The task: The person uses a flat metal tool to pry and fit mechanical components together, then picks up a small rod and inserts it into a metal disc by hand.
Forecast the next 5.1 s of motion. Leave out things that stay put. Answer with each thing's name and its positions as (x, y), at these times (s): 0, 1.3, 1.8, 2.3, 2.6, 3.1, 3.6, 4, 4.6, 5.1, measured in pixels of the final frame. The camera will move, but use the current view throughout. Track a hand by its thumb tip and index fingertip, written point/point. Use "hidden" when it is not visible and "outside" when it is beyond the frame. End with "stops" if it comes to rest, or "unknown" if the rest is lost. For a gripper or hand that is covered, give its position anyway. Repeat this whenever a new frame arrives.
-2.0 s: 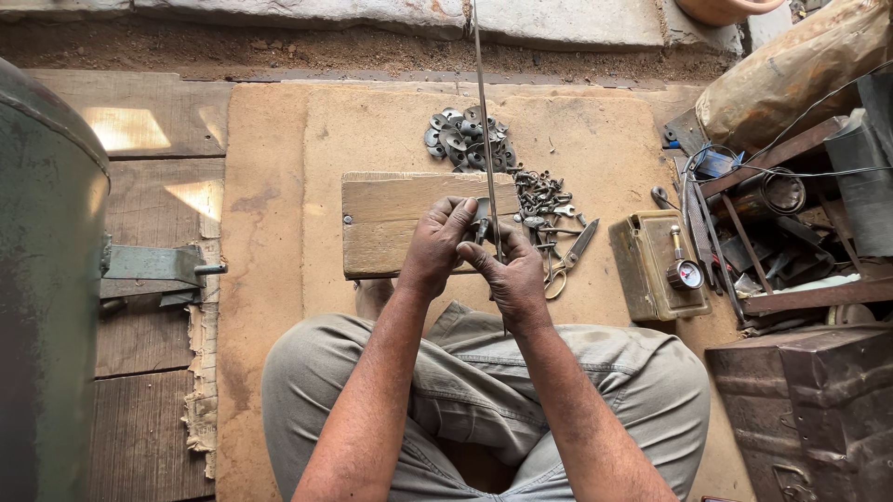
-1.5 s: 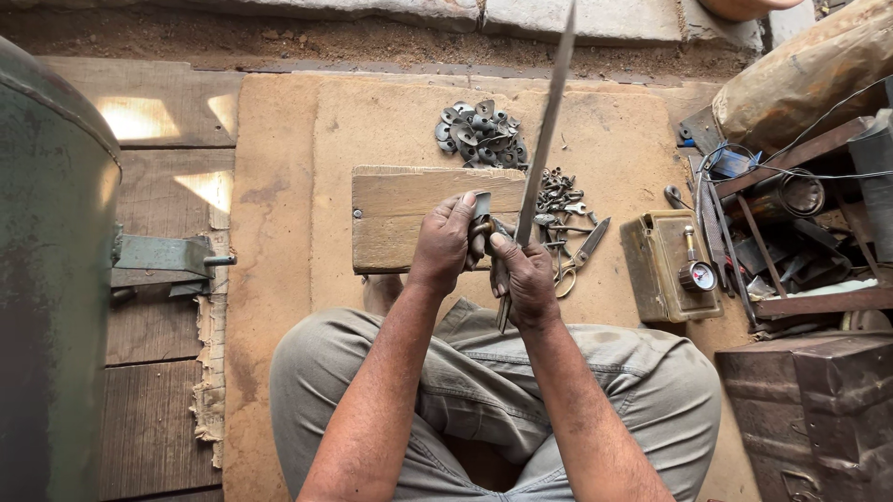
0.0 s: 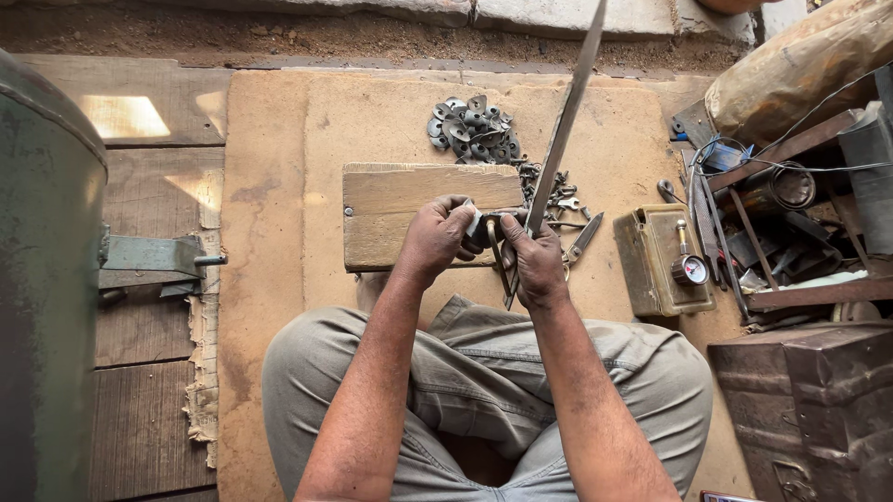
long flat metal file: (558, 146) (549, 144) (549, 140) (541, 160) (523, 155) (521, 167) (519, 161) (515, 181) (530, 263) (541, 229)
metal disc assembly with bent rod: (483, 229) (484, 203) (482, 199) (481, 198) (489, 198) (498, 199) (496, 198) (492, 191) (498, 190) (516, 210)
left hand: (469, 206)/(476, 209) (471, 210)/(465, 168) (469, 204)/(469, 177) (475, 207)/(472, 188) (476, 206)/(478, 189) (489, 204)/(492, 188) (492, 202)/(495, 194) (489, 194)/(492, 186) (495, 192)/(498, 182) (505, 208)/(512, 200)
right hand: (508, 219)/(502, 219) (506, 205)/(498, 196) (507, 199)/(497, 192) (521, 226)/(524, 218) (515, 222)/(524, 193) (516, 224)/(544, 170) (513, 223)/(540, 171) (511, 245)/(540, 190) (528, 311)/(553, 253) (539, 271)/(561, 217)

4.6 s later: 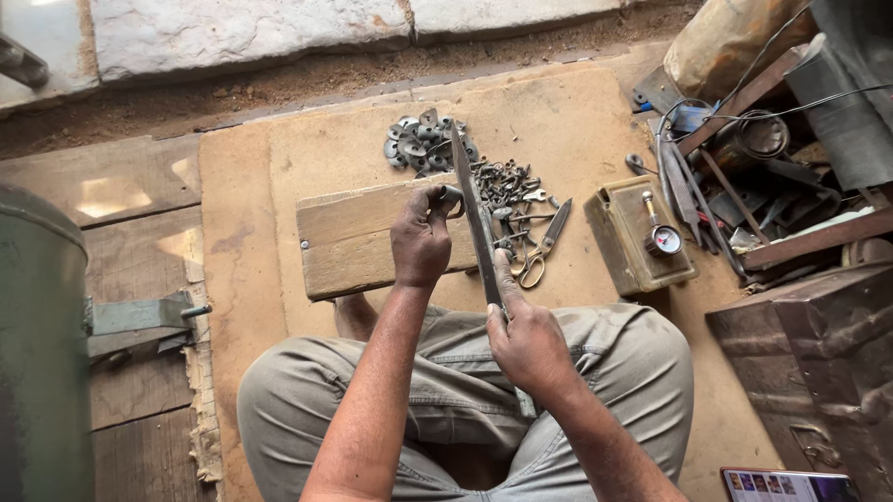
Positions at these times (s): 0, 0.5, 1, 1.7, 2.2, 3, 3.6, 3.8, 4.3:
long flat metal file: (487, 262) (498, 227) (489, 208) (486, 234) (469, 231) (484, 233) (479, 220) (476, 222) (473, 254)
metal disc assembly with bent rod: (448, 198) (472, 213) (458, 195) (455, 199) (444, 193) (456, 195) (451, 201) (452, 199) (441, 200)
left hand: (446, 200)/(446, 191) (460, 213)/(465, 204) (452, 199)/(450, 192) (455, 201)/(451, 193) (462, 192)/(455, 205) (456, 196)/(452, 181) (447, 198)/(446, 189) (448, 200)/(448, 181) (434, 198)/(435, 192)
right hand: (492, 309)/(508, 249) (502, 267)/(515, 211) (491, 251)/(509, 199) (486, 275)/(499, 226) (473, 280)/(489, 223) (489, 280)/(502, 221) (482, 263)/(496, 206) (480, 262)/(495, 208) (477, 295)/(488, 231)

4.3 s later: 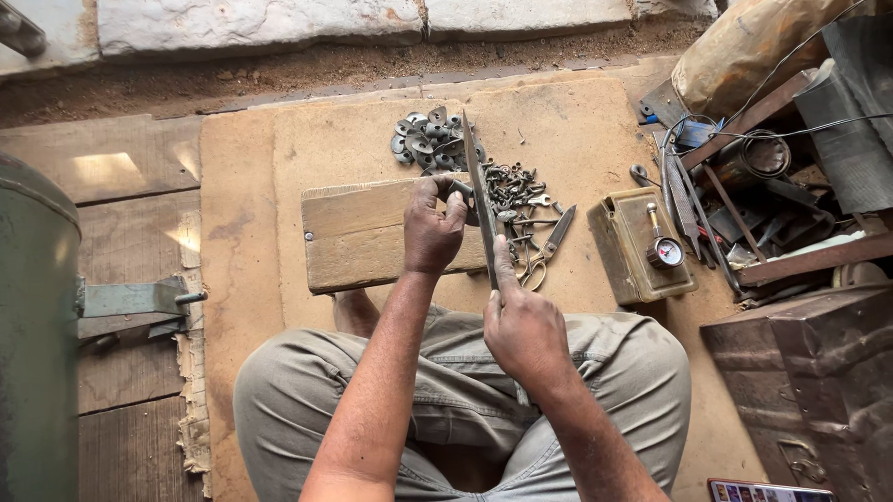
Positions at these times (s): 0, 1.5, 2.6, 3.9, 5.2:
long flat metal file: (493, 254) (479, 226) (487, 228) (473, 224) (469, 222)
metal disc assembly with bent rod: (462, 198) (458, 218) (459, 225) (453, 232) (454, 223)
left hand: (456, 195)/(456, 190) (469, 214)/(458, 201) (450, 218)/(453, 215) (444, 222)/(450, 224) (468, 220)/(450, 239)
right hand: (494, 296)/(510, 232) (482, 259)/(492, 209) (490, 257)/(504, 209) (478, 257)/(490, 206) (476, 253)/(480, 203)

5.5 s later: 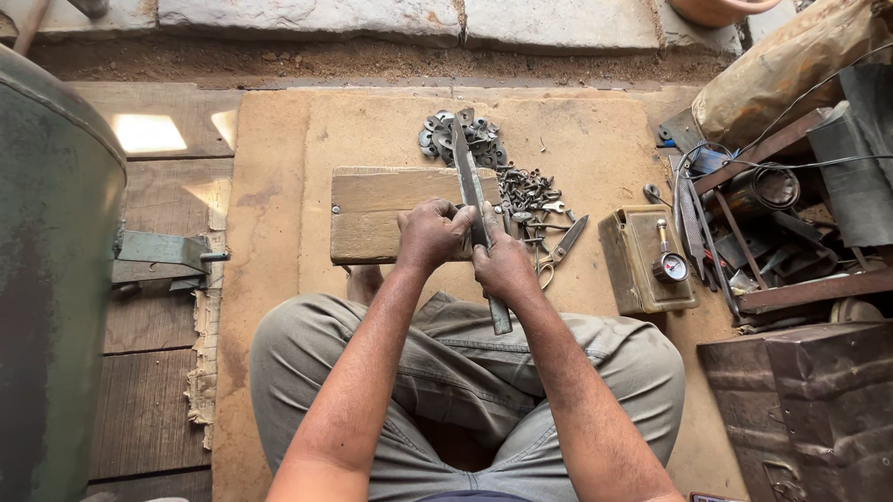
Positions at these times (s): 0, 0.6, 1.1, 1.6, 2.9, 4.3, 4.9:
long flat metal file: (479, 220) (501, 210) (481, 249) (478, 256) (478, 269) (471, 277) (465, 244)
metal disc assembly with bent rod: (463, 220) (465, 227) (459, 230) (457, 230) (457, 234) (458, 239) (455, 240)
left hand: (474, 209)/(457, 226) (451, 219)/(453, 225) (448, 221)/(452, 228) (448, 223)/(453, 230) (445, 225)/(451, 233) (444, 233)/(450, 239) (446, 234)/(450, 239)
right hand: (481, 251)/(492, 202) (504, 242)/(521, 194) (486, 269)/(493, 216) (483, 278)/(489, 228) (477, 303)/(490, 251) (475, 327)/(484, 267) (464, 283)/(476, 225)

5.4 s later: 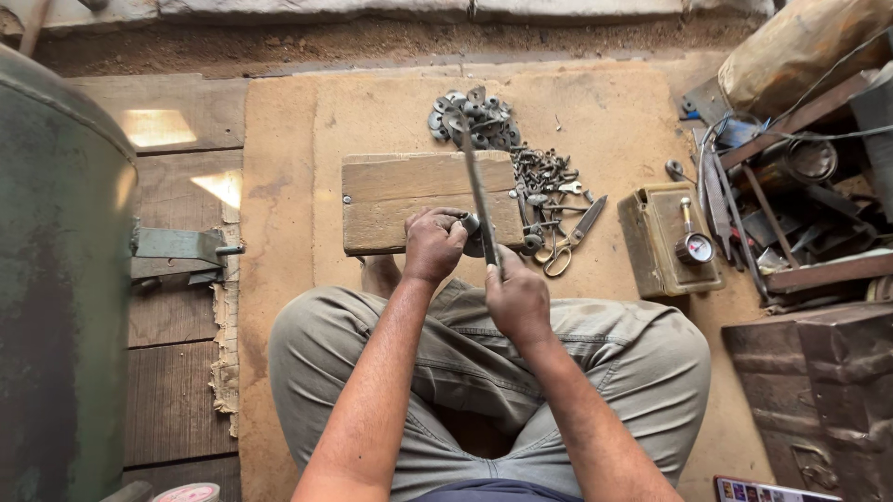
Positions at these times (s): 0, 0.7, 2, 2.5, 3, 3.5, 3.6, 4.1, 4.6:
long flat metal file: (484, 223) (542, 192) (549, 182) (559, 185) (552, 180) (566, 164) (564, 163) (582, 165) (557, 179)
metal disc assembly with bent rod: (472, 233) (472, 229) (495, 231) (503, 226) (490, 207) (497, 218) (499, 218) (503, 215) (491, 234)
left hand: (460, 226)/(468, 230) (453, 216)/(461, 211) (478, 219)/(472, 205) (478, 214)/(477, 217) (475, 219)/(471, 203) (478, 237)/(488, 182) (488, 239)/(491, 183) (487, 214)/(468, 226) (471, 223)/(484, 221)
right hand: (493, 269)/(496, 248) (513, 240)/(517, 233) (519, 220)/(515, 218) (533, 213)/(527, 219) (515, 223)/(513, 222) (516, 222)/(521, 206) (513, 221)/(518, 209) (523, 219)/(524, 212) (517, 225)/(514, 222)

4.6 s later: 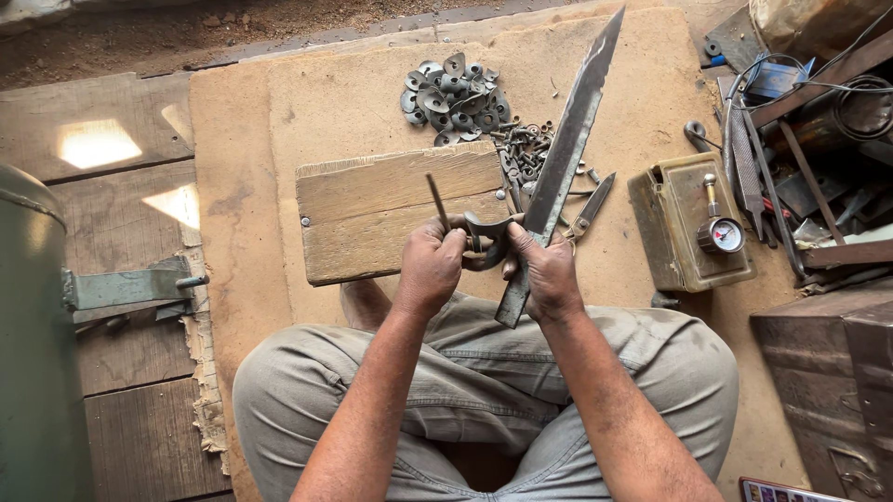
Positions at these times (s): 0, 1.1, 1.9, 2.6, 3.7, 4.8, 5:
long flat metal file: (561, 167) (536, 161) (542, 182) (558, 187) (543, 188) (502, 198) (479, 197)
metal disc assembly with bent rod: (484, 240) (475, 228) (474, 228) (451, 235) (429, 198) (408, 193) (412, 195)
left hand: (460, 229)/(476, 223) (469, 231)/(456, 198) (486, 252)/(456, 185) (466, 231)/(469, 200) (436, 207)/(454, 197) (401, 196)/(429, 191) (399, 200)/(431, 192)
right hand: (515, 227)/(512, 222) (491, 240)/(495, 237) (503, 232)/(505, 229) (525, 222)/(520, 216) (502, 241)/(501, 227) (498, 243)/(517, 208) (490, 258)/(517, 212)

